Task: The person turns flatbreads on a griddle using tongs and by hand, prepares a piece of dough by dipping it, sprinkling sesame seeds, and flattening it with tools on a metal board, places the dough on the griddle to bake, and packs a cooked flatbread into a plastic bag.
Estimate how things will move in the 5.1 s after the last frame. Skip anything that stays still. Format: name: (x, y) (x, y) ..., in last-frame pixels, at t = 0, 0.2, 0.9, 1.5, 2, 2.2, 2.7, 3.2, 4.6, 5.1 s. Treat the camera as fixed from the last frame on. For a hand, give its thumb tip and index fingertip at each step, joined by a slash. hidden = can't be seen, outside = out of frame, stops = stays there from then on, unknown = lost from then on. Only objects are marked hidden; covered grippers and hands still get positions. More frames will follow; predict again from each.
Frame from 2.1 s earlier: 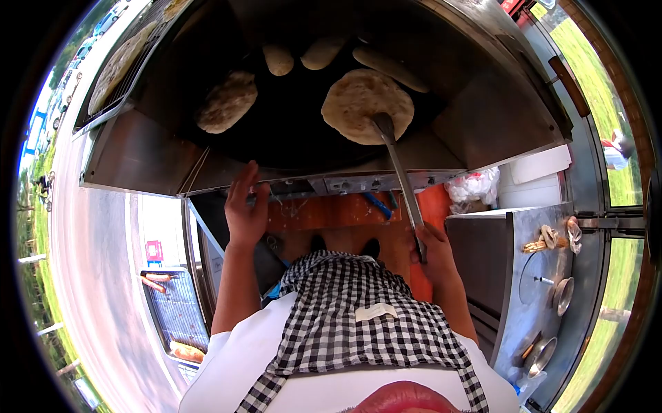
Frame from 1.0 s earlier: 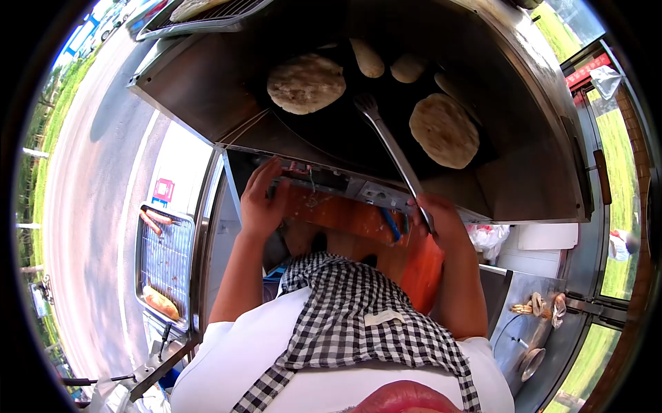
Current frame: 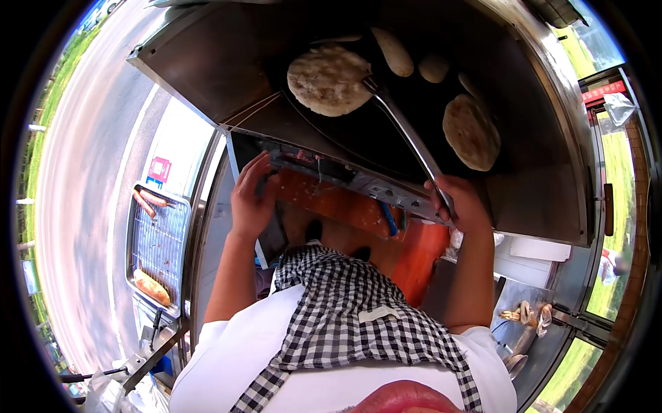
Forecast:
metal tongs: (411, 139) (404, 122) (417, 140) (417, 150) (434, 164) (423, 144) (447, 155) (454, 170) (450, 193) (410, 170)
round flatbread: (330, 80) (330, 81) (342, 88) (345, 94) (354, 96) (360, 100) (373, 125) stops
left hand: (274, 178)/(268, 158) (278, 174)/(273, 154) (283, 174)/(278, 154) (356, 135)/(349, 115) (381, 126)/(376, 119) (376, 126)/(375, 122) (302, 148)/(303, 143) (287, 158)/(291, 151) (314, 205)/(316, 201) (269, 191)/(272, 183)
right hand: (438, 177)/(429, 189) (428, 157)/(419, 169) (440, 178)/(431, 188) (436, 189)/(429, 199) (453, 203)/(441, 214) (442, 177)/(433, 190) (464, 199)/(456, 206) (468, 226)/(455, 229) (454, 244)/(441, 246) (419, 225)/(404, 228)

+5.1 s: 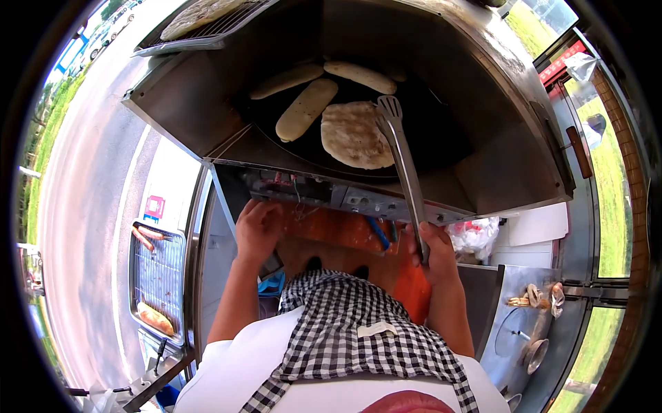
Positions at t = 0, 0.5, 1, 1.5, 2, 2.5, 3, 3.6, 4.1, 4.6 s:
metal tongs: (407, 176) (415, 185) (429, 214) (442, 234) (446, 244) (412, 255) (427, 294) (461, 328) (417, 304) (385, 295)
left hand: (275, 214)/(277, 205) (277, 204)/(279, 198) (291, 210)/(291, 207) (318, 251)/(320, 246) (318, 258)/(318, 254) (292, 257)/(293, 254) (312, 274)/(312, 270) (358, 318)/(357, 316) (307, 305)/(307, 301) (283, 303)/(282, 300)
right hand: (424, 224)/(409, 231) (425, 236)/(410, 240) (434, 265)/(418, 266) (447, 278)/(433, 280) (447, 293)/(432, 293) (412, 311)/(399, 306) (421, 339)/(408, 333) (450, 360)/(438, 356) (427, 343)/(414, 338) (404, 338)/(393, 330)

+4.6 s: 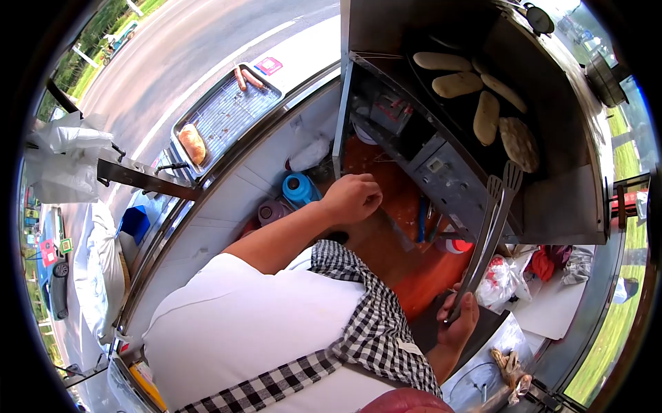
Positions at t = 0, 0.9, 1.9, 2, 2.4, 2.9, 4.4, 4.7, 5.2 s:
metal tongs: (486, 240) (487, 311) (409, 411) outside (450, 399) stops
left hand: (378, 200)/(379, 198) (433, 242)/(433, 241) (448, 364)/(449, 363) (448, 372)/(448, 371) (456, 380)/(456, 379) outside outside outside outside
right hand: (471, 293)/(458, 286) (471, 345)/(462, 338) outside outside (445, 404)/(438, 411) outside outside outside outside

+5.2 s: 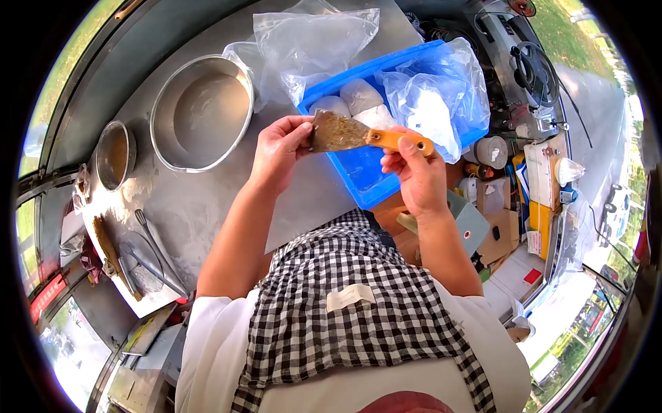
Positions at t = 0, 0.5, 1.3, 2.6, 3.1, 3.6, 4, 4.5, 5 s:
wooden-handled scraper: (367, 136) (423, 91) (380, 94) (372, 104) (373, 102) (388, 104) (393, 107) (421, 101) (434, 118)
piece of white dough: (376, 118) (383, 123) (371, 119) (375, 124) (375, 128) (378, 136) stops
crumpled translucent plastic sheet: (437, 101) (437, 101) (437, 101) (437, 101) (437, 101) (437, 101) (437, 101) (437, 101) (457, 131)
left hand: (308, 123)/(315, 121) (393, 137)/(389, 110) (395, 135)/(386, 115) (385, 143)/(368, 122) (378, 145)/(351, 124) (381, 152)/(359, 129) (382, 154)/(362, 130) (392, 155)/(376, 131) (437, 173)/(435, 159)
right hand: (405, 139)/(393, 131) (434, 100)/(429, 81) (390, 94)/(381, 87) (381, 105)/(373, 98) (381, 104)/(374, 99) (396, 104)/(390, 95) (400, 109)/(395, 102) (430, 94)/(427, 91) (445, 110)/(442, 110)

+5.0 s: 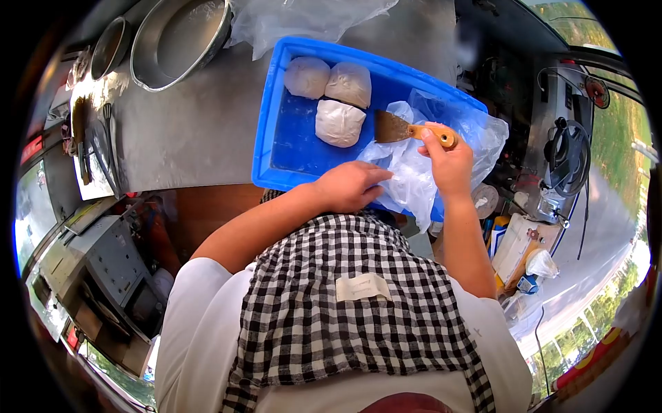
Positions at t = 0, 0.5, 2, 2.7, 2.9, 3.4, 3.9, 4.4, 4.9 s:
wooden-handled scraper: (412, 131) (406, 138) (299, 109) (181, 107) (187, 81) (173, 31) (185, 14) (188, 2) (146, 37)
piece of white dough: (339, 123) (340, 123) (246, 109) (159, 39) (175, 47) (179, 52) (194, 56) (126, 59) (126, 115)
crumpled translucent plastic sheet: (426, 160) (415, 146) stops
left hand: (379, 192)/(388, 176) (336, 142)/(324, 105) (216, 87)/(258, 77) (164, 37)/(163, 32) (182, 48)/(169, 31) (185, 53)/(167, 46) (195, 59)/(196, 46) (115, 57)/(132, 44) (134, 125)/(118, 103)
right hand: (427, 129)/(426, 127) (420, 143)/(425, 140) (365, 127)/(365, 110) (229, 112)/(242, 98) (234, 82)/(246, 73) (219, 18)/(225, 17) (221, 4)/(231, 3) outside (167, 27)/(179, 21)

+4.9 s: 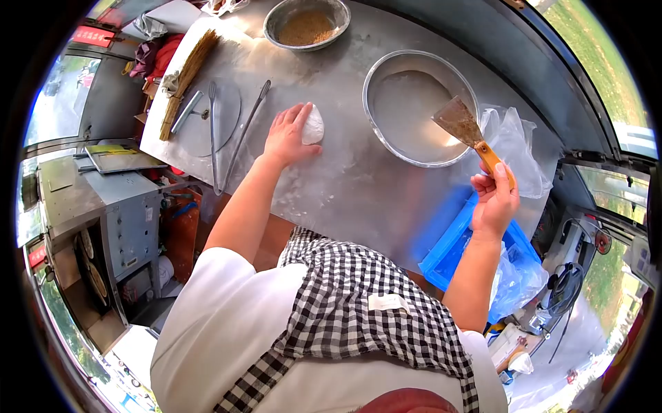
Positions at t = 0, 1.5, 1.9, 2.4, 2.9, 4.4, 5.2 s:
wooden-handled scraper: (478, 144) (369, 173) (351, 161) stops
piece of white dough: (309, 125) (309, 129) (291, 129) (291, 117) (303, 121) (303, 121) (309, 131)
left hand: (315, 145)/(308, 104) (313, 150)/(313, 116) (271, 132)/(268, 111) (268, 128)/(269, 108) (268, 132)/(270, 111) (286, 122)/(287, 103) (326, 160)/(333, 128)
right hand: (500, 166)/(496, 159) (366, 208)/(374, 185) (283, 135)/(291, 107) (264, 126)/(275, 105) (301, 11)/(291, 18) (325, 99)/(310, 106) (369, 148)/(355, 148)

